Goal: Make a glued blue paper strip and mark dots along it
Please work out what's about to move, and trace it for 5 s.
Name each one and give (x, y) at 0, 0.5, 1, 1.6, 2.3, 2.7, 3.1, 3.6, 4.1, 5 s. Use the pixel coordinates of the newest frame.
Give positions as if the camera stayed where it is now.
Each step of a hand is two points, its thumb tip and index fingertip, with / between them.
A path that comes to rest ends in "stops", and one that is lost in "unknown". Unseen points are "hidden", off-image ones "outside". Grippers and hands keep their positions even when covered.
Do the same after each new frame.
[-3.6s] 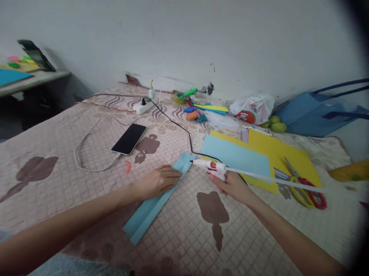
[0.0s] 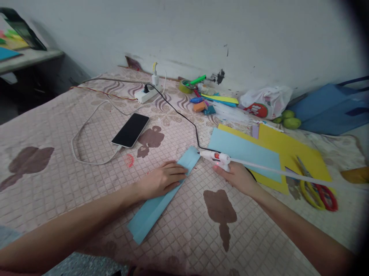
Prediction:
white hot glue gun: (218, 158) (214, 167) (211, 171) (219, 159) (218, 165) (228, 157) (225, 163) (219, 187) (205, 193) (201, 192)
left hand: (181, 183)/(189, 180) (180, 183)/(188, 180) (180, 183)/(187, 180) (179, 182)/(186, 180) (180, 183)/(181, 182) (177, 175)/(181, 169) (171, 172)/(176, 164) (171, 176)/(178, 166) (170, 169)/(176, 161) (170, 169)/(173, 170)
right hand: (215, 166)/(211, 158) (212, 176)/(209, 171) (209, 181)/(202, 171) (215, 169)/(213, 169) (214, 176)/(212, 174) (224, 166)/(218, 165) (222, 173)/(215, 172) (214, 198)/(214, 196) (201, 204)/(208, 205) (197, 203)/(204, 204)

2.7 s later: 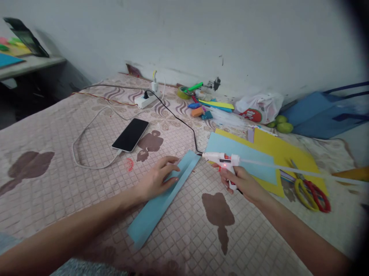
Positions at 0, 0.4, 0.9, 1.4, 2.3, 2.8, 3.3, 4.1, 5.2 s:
white hot glue gun: (225, 161) (222, 166) (217, 190) (204, 196) (199, 195) (187, 217) (215, 196) (226, 176) (225, 174)
folded light blue paper strip: (165, 196) (165, 197) (167, 198) (166, 192) (166, 193) (167, 190) (167, 180) stops
left hand: (176, 179)/(180, 173) (171, 176)/(175, 168) (171, 180)/(177, 170) (170, 173)/(175, 165) (170, 172)/(172, 174) (170, 171)/(173, 172) (165, 165)/(170, 163) (166, 162)/(170, 159) (177, 166)/(181, 162)
right hand: (222, 169)/(215, 169) (219, 177)/(213, 176) (213, 201)/(212, 199) (200, 207)/(206, 208) (196, 206)/(203, 207) (184, 233)/(195, 230) (206, 210)/(204, 208) (222, 181)/(217, 191) (214, 188)/(210, 178)

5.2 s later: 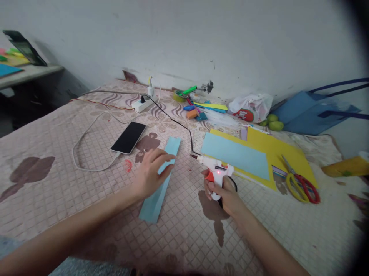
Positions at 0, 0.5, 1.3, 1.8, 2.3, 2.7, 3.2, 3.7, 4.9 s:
white hot glue gun: (219, 170) (217, 158) (222, 162) (220, 165) (214, 167) (208, 175) (189, 196) (178, 214) (183, 200)
left hand: (173, 164)/(177, 160) (209, 162)/(210, 163) (202, 156)/(201, 162) (199, 154)/(192, 159) (176, 155)/(176, 156) (171, 162)/(175, 155) stops
right hand: (208, 183)/(204, 174) (203, 172)/(202, 166) (209, 174)/(209, 162) (211, 175)/(210, 172) (209, 176)/(209, 172) (204, 186)/(200, 184) (187, 208)/(191, 206) (178, 225)/(185, 222) (182, 209)/(185, 207)

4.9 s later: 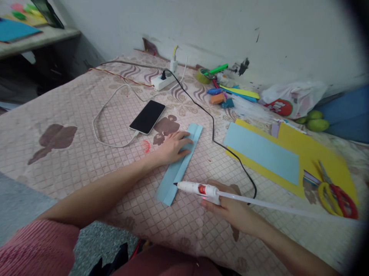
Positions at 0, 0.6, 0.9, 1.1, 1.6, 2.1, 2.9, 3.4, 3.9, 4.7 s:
white hot glue gun: (203, 190) (209, 176) (211, 171) (212, 168) (215, 158) (217, 149) (217, 146) (218, 145) (218, 138) (220, 131)
right hand: (203, 199)/(204, 197) (207, 186)/(202, 177) (208, 181)/(203, 173) (209, 178)/(205, 170) (210, 167)/(207, 161) (212, 157)/(210, 154) (213, 156)/(210, 151) (213, 154)/(211, 151) (214, 146)/(213, 150) (214, 138)/(215, 143)

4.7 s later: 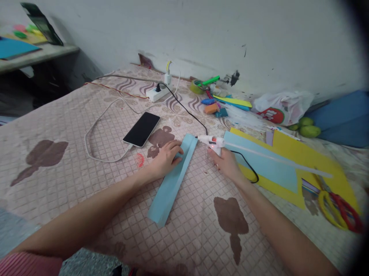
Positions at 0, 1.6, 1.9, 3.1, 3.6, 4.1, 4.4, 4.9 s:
white hot glue gun: (214, 142) (196, 92) (195, 95) (196, 98) stops
left hand: (180, 158)/(184, 157) (179, 158)/(183, 157) (179, 158)/(183, 156) (179, 158)/(185, 156) (173, 161)/(176, 153) (193, 214)/(195, 208) (191, 207)/(192, 199) (188, 203)/(189, 198)
right hand: (209, 150)/(211, 154) (194, 98)/(195, 96) (193, 100)/(194, 97) (208, 109)/(205, 106) (194, 142)/(190, 144) (189, 151)/(188, 153) (184, 152)/(183, 155) (191, 153)/(192, 156)

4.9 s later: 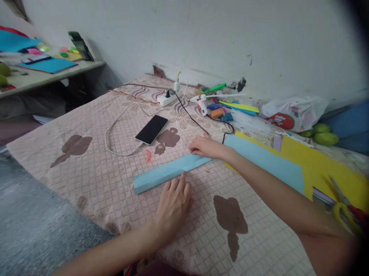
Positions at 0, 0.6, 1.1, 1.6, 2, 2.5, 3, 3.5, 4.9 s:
left hand: (188, 196)/(189, 191) (189, 196)/(188, 190) (189, 195)/(188, 190) (189, 195)/(187, 190) (189, 196)/(188, 189) (187, 197)/(189, 187) (186, 201)/(189, 188) (131, 188)/(135, 180) (127, 191)/(138, 185)
right hand: (195, 153)/(195, 155) (190, 162)/(188, 162) (190, 166)/(183, 164) (189, 172)/(179, 169) (191, 175)/(179, 169) (192, 178)/(179, 170) (189, 180)/(179, 171) (188, 180)/(178, 171) (182, 181)/(176, 168)

